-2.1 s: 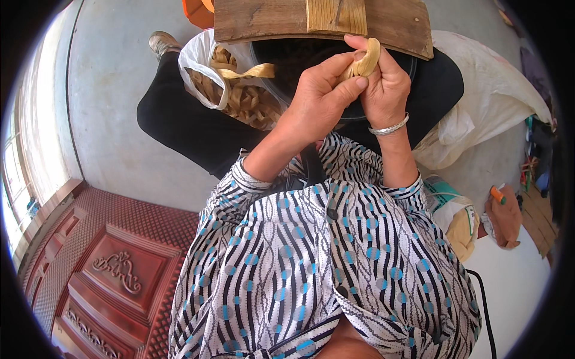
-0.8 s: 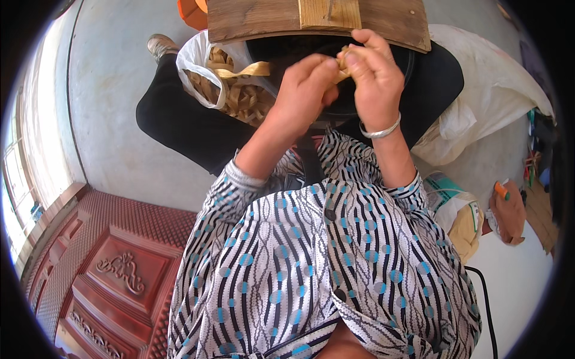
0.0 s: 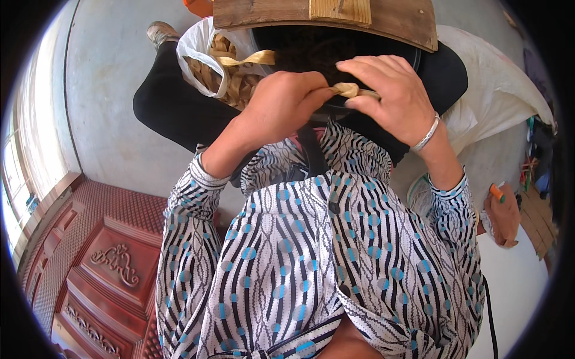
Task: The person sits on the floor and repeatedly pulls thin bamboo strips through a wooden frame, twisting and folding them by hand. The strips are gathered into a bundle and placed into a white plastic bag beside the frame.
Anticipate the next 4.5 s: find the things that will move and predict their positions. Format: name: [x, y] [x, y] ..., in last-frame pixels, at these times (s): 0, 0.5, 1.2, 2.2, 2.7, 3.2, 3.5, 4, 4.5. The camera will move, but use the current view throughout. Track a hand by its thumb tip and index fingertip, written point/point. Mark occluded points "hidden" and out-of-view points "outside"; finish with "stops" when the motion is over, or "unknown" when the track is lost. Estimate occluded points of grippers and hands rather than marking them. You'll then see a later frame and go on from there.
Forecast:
long tan strip: [340, 90] [334, 59] outside [388, 66] [342, 57] [347, 71] [346, 65] [333, 88] [330, 89]
left hand: [329, 96]/[320, 95] [336, 57]/[342, 67] outside [364, 68]/[384, 68] [324, 67]/[321, 60] [335, 78]/[343, 52] [350, 75]/[346, 52] [330, 93]/[328, 97] [322, 93]/[317, 83]
right hand: [348, 91]/[352, 79] [375, 56]/[367, 60] [366, 2]/[363, 0] [389, 82]/[371, 56] [339, 50]/[340, 48] [351, 66]/[328, 62] [344, 68]/[336, 60] [411, 30]/[399, 16] [353, 95]/[360, 92]

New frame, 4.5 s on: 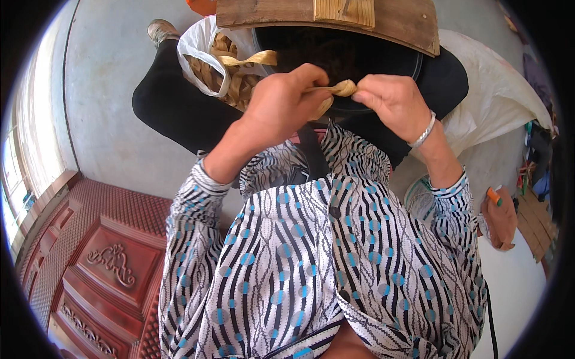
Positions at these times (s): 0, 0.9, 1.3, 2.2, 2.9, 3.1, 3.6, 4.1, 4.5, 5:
long tan strip: [334, 91] [345, 5] [339, 2] [395, 61] [345, 78] [358, 89] [360, 75] [341, 75] [342, 73] [347, 81]
left hand: [326, 94]/[321, 84] outside/[332, 2] outside [360, 67]/[371, 74] [330, 85]/[338, 70] [344, 93]/[357, 72] [359, 85]/[352, 72] [329, 89]/[328, 83] [321, 76]/[325, 68] [337, 88]/[331, 84]
right hand: [357, 97]/[364, 95] [381, 11]/[374, 5] [366, 12]/[369, 6] [380, 65]/[361, 53] [342, 77]/[338, 77] [356, 83]/[337, 79] [359, 81]/[353, 73] [386, 48]/[373, 35] [357, 75]/[351, 64] [364, 89]/[364, 80]

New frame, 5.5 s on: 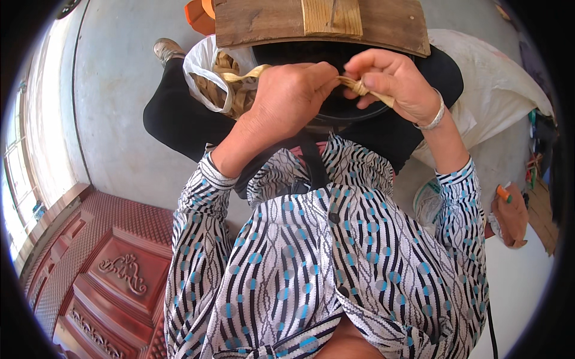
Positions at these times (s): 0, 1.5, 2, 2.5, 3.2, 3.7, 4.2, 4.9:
long tan strip: [350, 84] [327, 9] [320, 28] [350, 133] [345, 73] [342, 84] [331, 84] [341, 41]
left hand: [331, 84]/[331, 78] outside [333, 34]/[345, 52] [344, 78]/[343, 106] [330, 87]/[331, 78] [342, 96]/[344, 69] [318, 102]/[319, 97] [330, 50]/[330, 49]
right hand: [363, 76]/[347, 69] [360, 12]/[355, 6] [325, 34]/[331, 18] [336, 145]/[316, 148] [341, 70]/[342, 64] [345, 80]/[328, 66] [378, 61]/[370, 49] [362, 43]/[346, 42]

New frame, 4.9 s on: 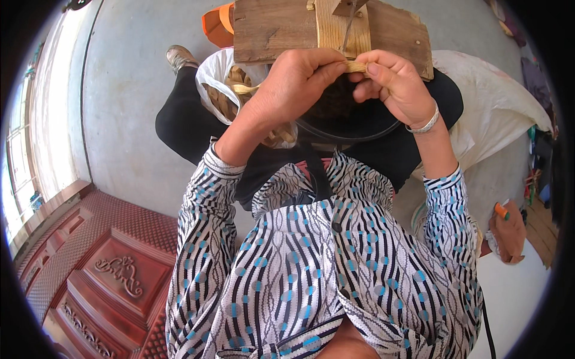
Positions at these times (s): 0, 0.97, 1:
long tan strip: [350, 66] [329, 37] [322, 37]
left hand: [340, 75]/[340, 73] [319, 28]/[312, 25] [318, 32]/[311, 29]
right hand: [369, 68]/[355, 67] [361, 43]/[356, 37] [363, 45]/[359, 39]

